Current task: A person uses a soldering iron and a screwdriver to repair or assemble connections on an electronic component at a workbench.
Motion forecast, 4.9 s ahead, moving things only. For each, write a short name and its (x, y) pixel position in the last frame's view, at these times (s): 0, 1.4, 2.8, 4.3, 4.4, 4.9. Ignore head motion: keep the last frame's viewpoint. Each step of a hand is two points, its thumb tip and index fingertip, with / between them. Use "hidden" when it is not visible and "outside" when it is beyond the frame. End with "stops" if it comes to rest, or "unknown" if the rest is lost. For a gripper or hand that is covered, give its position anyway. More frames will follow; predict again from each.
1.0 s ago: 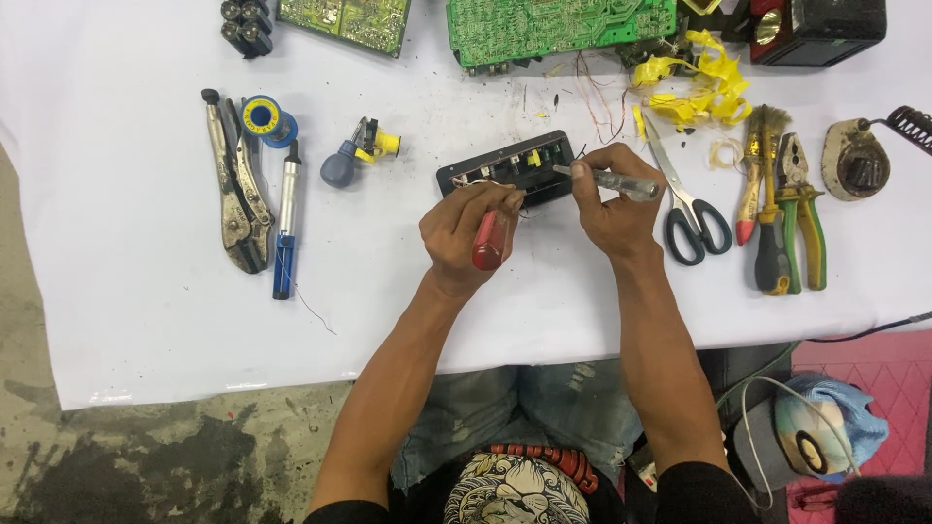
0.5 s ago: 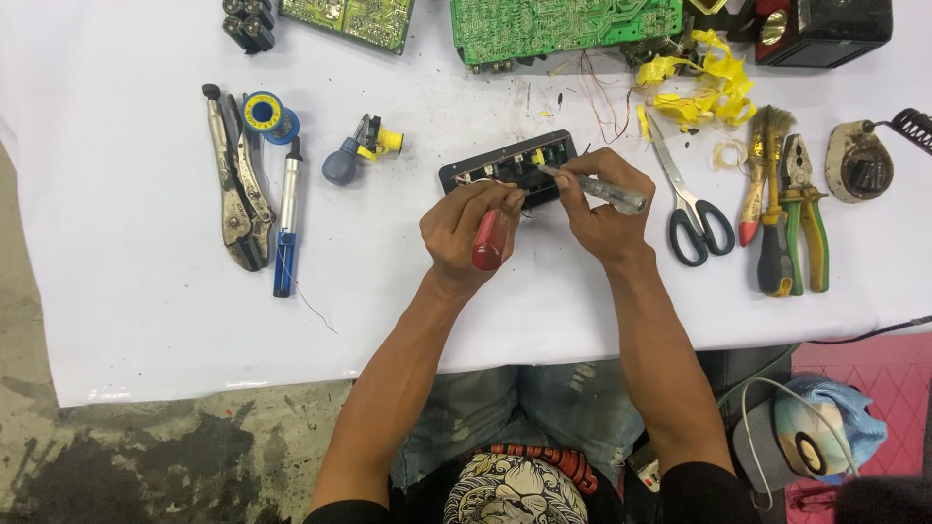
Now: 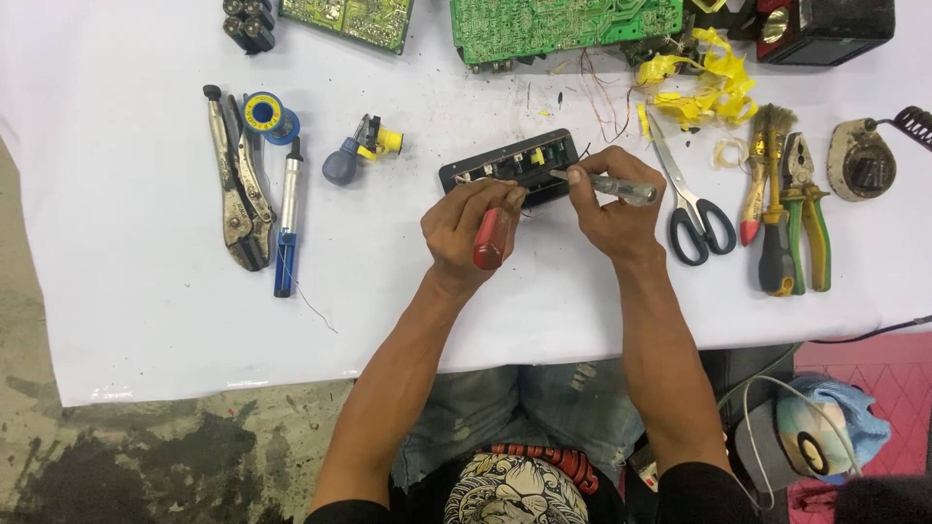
red-handled screwdriver: (492, 236) (496, 234) (495, 234) (459, 244) (461, 240) (472, 233)
clear-handled tester screwdriver: (606, 185) (628, 170) (610, 182) (572, 189) stops
left hand: (521, 192)/(510, 189) (523, 194)/(510, 190) (524, 197)/(508, 190) (497, 194)/(483, 192) (494, 191)/(483, 192) (500, 186)/(489, 191)
right hand: (576, 163)/(576, 177) (604, 146)/(605, 159) (583, 160)/(583, 172) (539, 174)/(540, 180) (529, 178)/(531, 179) (535, 176)/(540, 181)

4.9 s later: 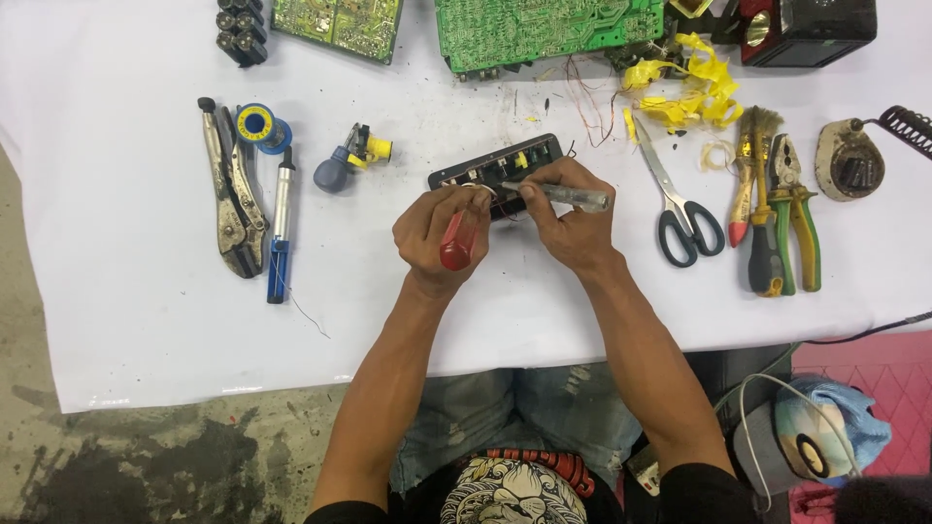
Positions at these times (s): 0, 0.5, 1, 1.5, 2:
clear-handled tester screwdriver: (559, 194) (557, 192) (572, 187) (583, 186) (582, 188)
right hand: (523, 181)/(528, 186) (520, 180)/(524, 186) (536, 173)/(539, 179) (550, 170)/(552, 175) (551, 172)/(555, 179)

